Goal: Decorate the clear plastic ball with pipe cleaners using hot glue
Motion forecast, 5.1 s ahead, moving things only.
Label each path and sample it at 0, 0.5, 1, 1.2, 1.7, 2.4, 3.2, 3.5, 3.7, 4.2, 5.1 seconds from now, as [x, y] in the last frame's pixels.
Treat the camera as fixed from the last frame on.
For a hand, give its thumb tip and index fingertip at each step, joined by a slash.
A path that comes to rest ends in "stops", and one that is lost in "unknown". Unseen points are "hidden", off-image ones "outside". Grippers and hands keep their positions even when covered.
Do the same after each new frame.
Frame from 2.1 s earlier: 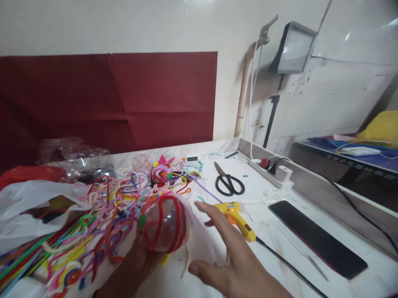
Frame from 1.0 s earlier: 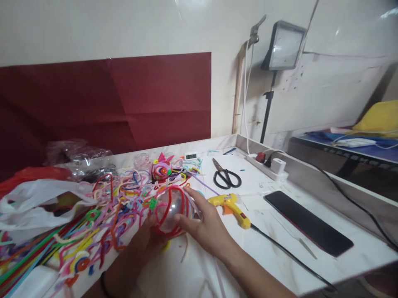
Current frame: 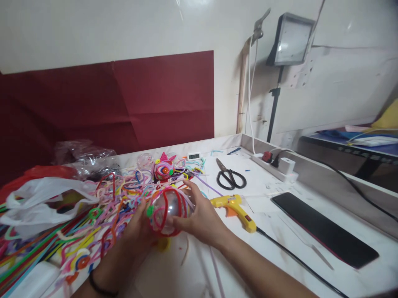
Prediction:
clear plastic ball decorated with pipe cleaners: [169, 213] [169, 215] [169, 215] [168, 211] [167, 210] [167, 210] [173, 211] [171, 211] [170, 212] [170, 212] [175, 220]
pale pink pipe cleaner: [215, 267] [212, 268] [212, 271] [210, 278] [211, 278] [210, 276] [200, 268] [200, 266] [200, 265] [200, 265] hidden
left hand: [152, 197]/[171, 203] [159, 204]/[169, 208] [159, 206]/[168, 208] [156, 203]/[167, 203] [156, 202]/[168, 203] [154, 204]/[164, 203] [159, 206]/[170, 196] unknown
right hand: [169, 221]/[181, 181] [172, 228]/[182, 185] [172, 229]/[181, 185] [171, 222]/[183, 188] [170, 224]/[176, 210] [170, 221]/[176, 201] [170, 222]/[183, 192] [171, 223]/[182, 192] [171, 223]/[180, 193] [171, 226]/[177, 198] [168, 245]/[182, 193]

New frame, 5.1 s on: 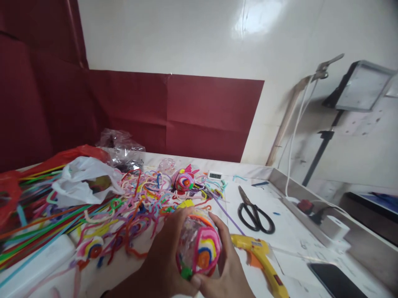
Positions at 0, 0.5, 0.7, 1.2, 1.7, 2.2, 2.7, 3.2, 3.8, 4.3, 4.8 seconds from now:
clear plastic ball decorated with pipe cleaners: [198, 245] [199, 249] [200, 248] [200, 242] [196, 237] [198, 236] [194, 237] [193, 234] stops
left hand: [194, 274]/[186, 213] [196, 269]/[179, 219] [200, 266]/[183, 215] [202, 284]/[184, 209] [199, 265]/[183, 208] [181, 228]/[183, 205] [178, 211]/[185, 205] [176, 210]/[183, 205] [178, 213]/[184, 204] [178, 214]/[184, 204] unknown
right hand: [196, 277]/[208, 215] [199, 282]/[211, 218] [203, 279]/[212, 217] [214, 267]/[212, 210] [210, 261]/[214, 212] [202, 259]/[215, 214] [200, 249]/[211, 217] [198, 243]/[209, 218] [201, 242]/[212, 218] [201, 242]/[213, 218] [203, 239]/[213, 219]

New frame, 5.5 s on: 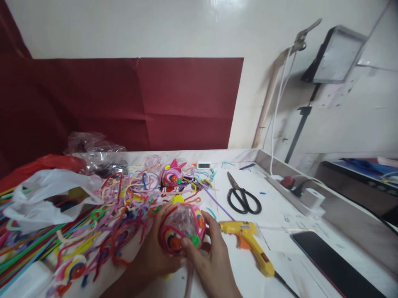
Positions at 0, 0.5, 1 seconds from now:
clear plastic ball decorated with pipe cleaners: [182, 229] [181, 229] [169, 220]
pale pink pipe cleaner: [189, 280] [187, 286] [199, 233]
left hand: [183, 254]/[171, 206] [182, 247]/[171, 209] [169, 234]/[162, 205]

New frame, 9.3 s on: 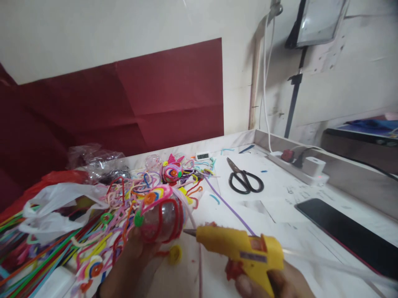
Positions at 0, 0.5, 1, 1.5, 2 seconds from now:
yellow hot glue gun: hidden [241, 239] [240, 252] stops
pale pink pipe cleaner: [192, 220] [194, 232] [195, 225] [184, 212] [182, 210]
left hand: [139, 226]/[153, 205] [147, 224]/[148, 211] [148, 224]/[156, 205] [148, 220]/[153, 206] [145, 218]/[156, 206]

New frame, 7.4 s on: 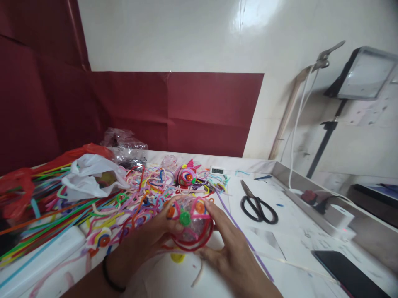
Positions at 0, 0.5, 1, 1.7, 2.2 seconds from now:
left hand: [188, 236]/[187, 229] [172, 226]/[176, 219] [187, 231]/[195, 203] [183, 239]/[188, 195] [182, 248]/[187, 197]

